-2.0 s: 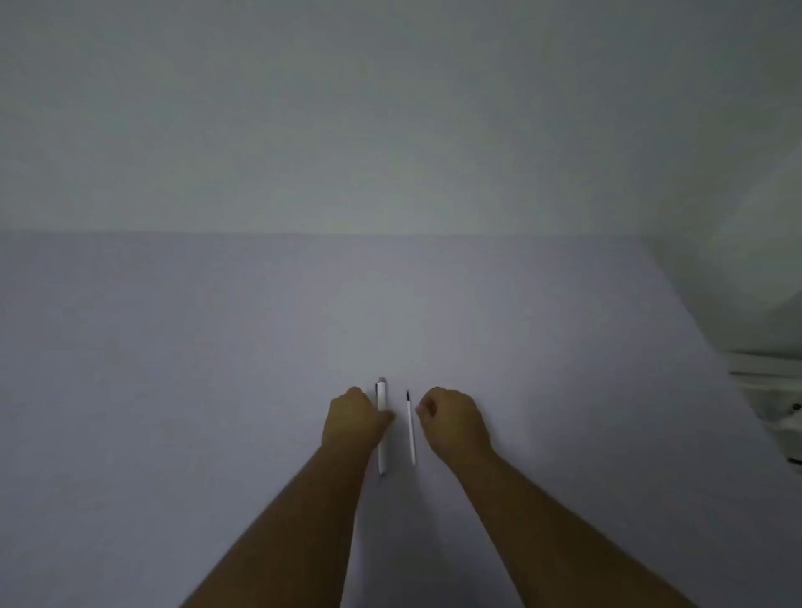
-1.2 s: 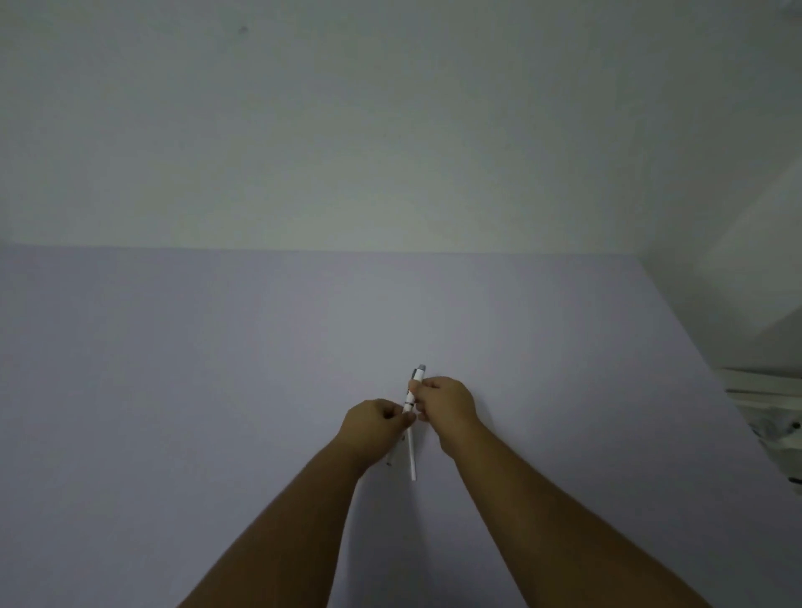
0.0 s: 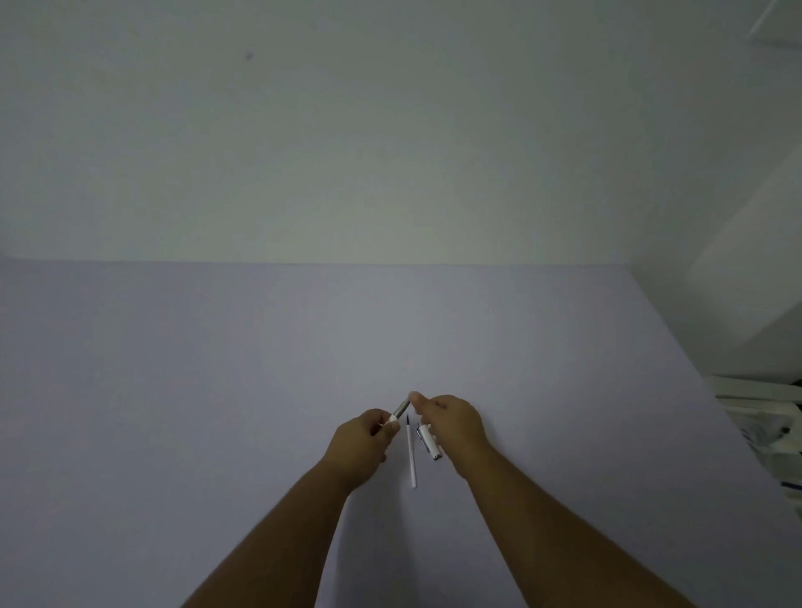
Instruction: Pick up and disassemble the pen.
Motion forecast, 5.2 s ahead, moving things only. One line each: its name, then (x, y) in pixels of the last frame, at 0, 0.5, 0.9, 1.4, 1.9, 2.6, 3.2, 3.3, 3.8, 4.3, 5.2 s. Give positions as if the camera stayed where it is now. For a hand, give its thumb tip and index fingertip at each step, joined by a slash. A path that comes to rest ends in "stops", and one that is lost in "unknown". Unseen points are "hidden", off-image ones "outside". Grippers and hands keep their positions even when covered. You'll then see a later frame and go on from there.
white pen barrel: (387, 429) (400, 415) (403, 416) (407, 414) (407, 410) (403, 411) (403, 410) (403, 410) (403, 407) (391, 405) (385, 418)
silver pen tip section: (402, 407) (416, 396) (420, 402) (421, 404) (427, 396) (420, 400) (422, 397) (419, 398) (427, 386) (457, 357) (442, 433)
clear refill with dark ink: hidden hidden hidden hidden hidden hidden hidden hidden hidden (418, 384) (408, 398)
left hand: (394, 416)/(394, 426) (403, 403)/(417, 426) (403, 405)/(416, 429) (406, 400)/(417, 419) (407, 399)/(415, 419) (406, 400)/(414, 422) (406, 400)/(413, 422) (407, 399)/(413, 421) (405, 398)/(414, 416) (396, 397)/(410, 399) (391, 408)/(401, 410)
right hand: (412, 392)/(418, 417) (412, 385)/(408, 390) (412, 396)/(410, 399) (412, 389)/(416, 400) (418, 396)/(415, 388) (415, 388)/(415, 393) (420, 389)/(417, 383) (420, 381)/(420, 393) (427, 383)/(421, 379) (453, 356)/(460, 349) (447, 432)/(446, 432)

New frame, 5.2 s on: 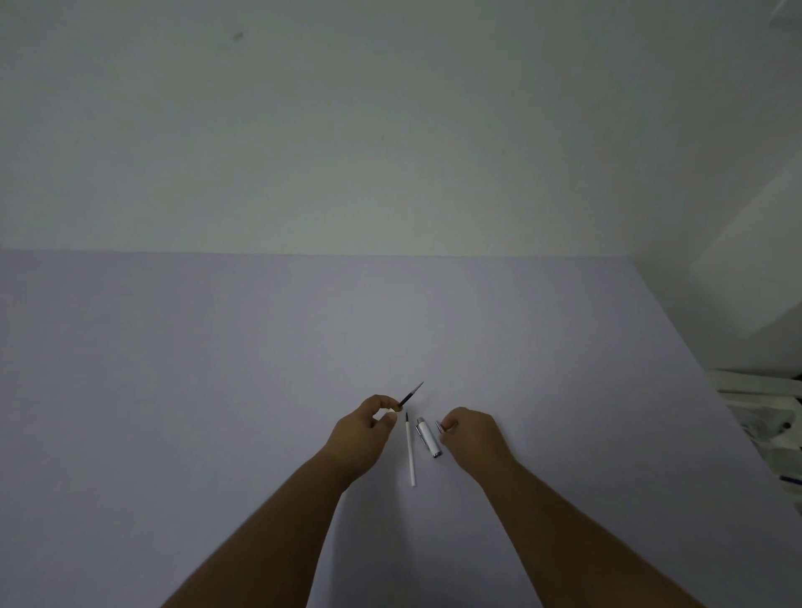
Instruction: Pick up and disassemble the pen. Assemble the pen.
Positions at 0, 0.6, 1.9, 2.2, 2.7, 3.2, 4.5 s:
white pen barrel: (385, 416) (391, 414) (373, 424) (361, 426) (369, 430) (392, 426) (381, 424)
white pen refill: (410, 450) (410, 450) (410, 450) (404, 432) (414, 394) (425, 404) (399, 411)
clear refill with dark ink: (409, 396) (415, 394) (457, 456) hidden hidden hidden (471, 479)
left hand: (391, 406)/(401, 408) (397, 403)/(408, 405) (378, 414)/(382, 423) (366, 415)/(369, 423) (371, 424)/(380, 429) (398, 418)/(405, 423) (388, 416)/(400, 413)
right hand: (448, 429)/(446, 429) (436, 396)/(432, 388) (445, 411)/(447, 419) (416, 441)/(412, 439) (416, 391)/(410, 401) (426, 401)/(420, 412) (444, 422)/(451, 429)

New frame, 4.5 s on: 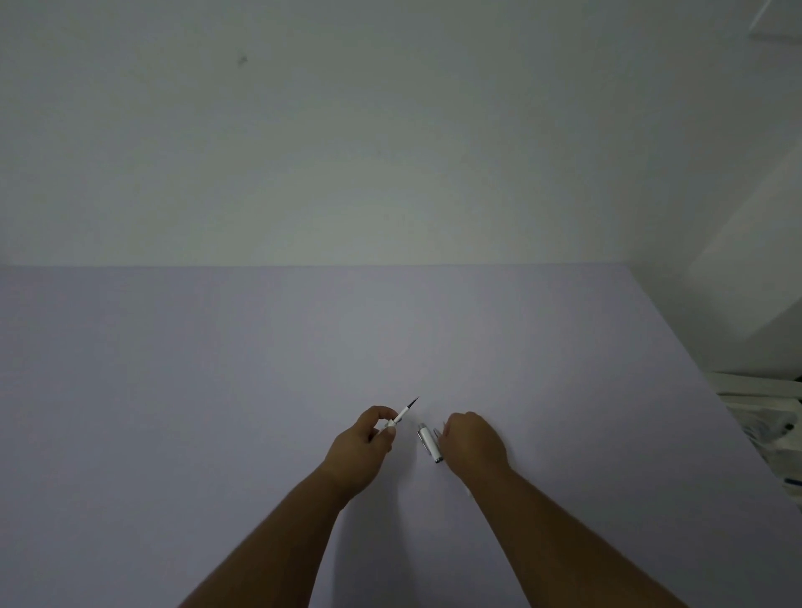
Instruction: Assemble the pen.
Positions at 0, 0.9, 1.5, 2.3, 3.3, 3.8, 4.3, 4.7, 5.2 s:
white pen barrel: (382, 429) (398, 427) (404, 430) (413, 413) (416, 414) (418, 411) (421, 411) (417, 409) (425, 412)
silver pen tip section: (440, 435) (438, 389) (448, 395) (438, 396) (441, 402) (444, 397) (444, 403) (441, 397) (443, 405)
white pen refill: (400, 416) (414, 417) (424, 421) hidden hidden hidden hidden hidden hidden
left hand: (389, 421)/(401, 418) (402, 419)/(414, 415) (411, 418)/(421, 414) (422, 404)/(425, 414) (423, 405)/(425, 415) (425, 405)/(427, 415) (426, 405)/(427, 416) (423, 403)/(423, 412) (429, 406)/(430, 417)
right hand: (445, 427)/(452, 434) (442, 380)/(440, 382) (451, 383)/(451, 385) (430, 387)/(430, 391) (433, 387)/(434, 398) (436, 387)/(432, 387) (432, 382)/(437, 401) (437, 388)/(432, 390) (438, 383)/(437, 401)

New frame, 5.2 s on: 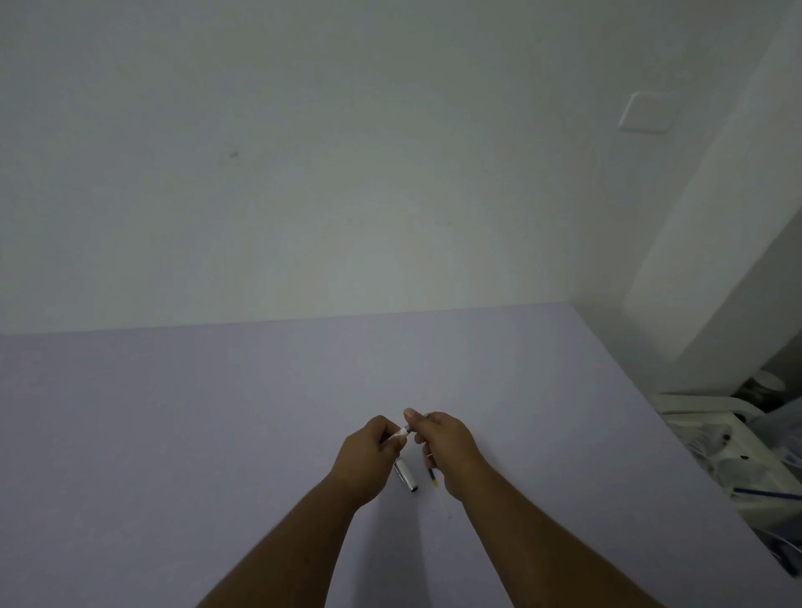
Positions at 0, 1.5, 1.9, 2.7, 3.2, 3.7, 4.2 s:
white pen barrel: (396, 436) (359, 464) (363, 471) (385, 474) (385, 468) (387, 486) (395, 495)
white pen cap with clip: (406, 475) (401, 469) (400, 436) (405, 421) (403, 417) (382, 443) (392, 451)
silver pen tip section: (411, 427) (367, 422) (375, 431) hidden hidden hidden hidden
left hand: (399, 431)/(401, 440) (364, 441)/(369, 442) (372, 462)/(375, 456) (397, 451)/(401, 451) (395, 449)/(400, 449) (390, 472)/(388, 473) (398, 478)/(391, 477)
right hand: (407, 410)/(407, 427) (405, 453)/(413, 460) (400, 425)/(396, 436) (401, 418)/(396, 423) (400, 416)/(395, 418) (435, 466)/(438, 473) (423, 476)/(426, 480)

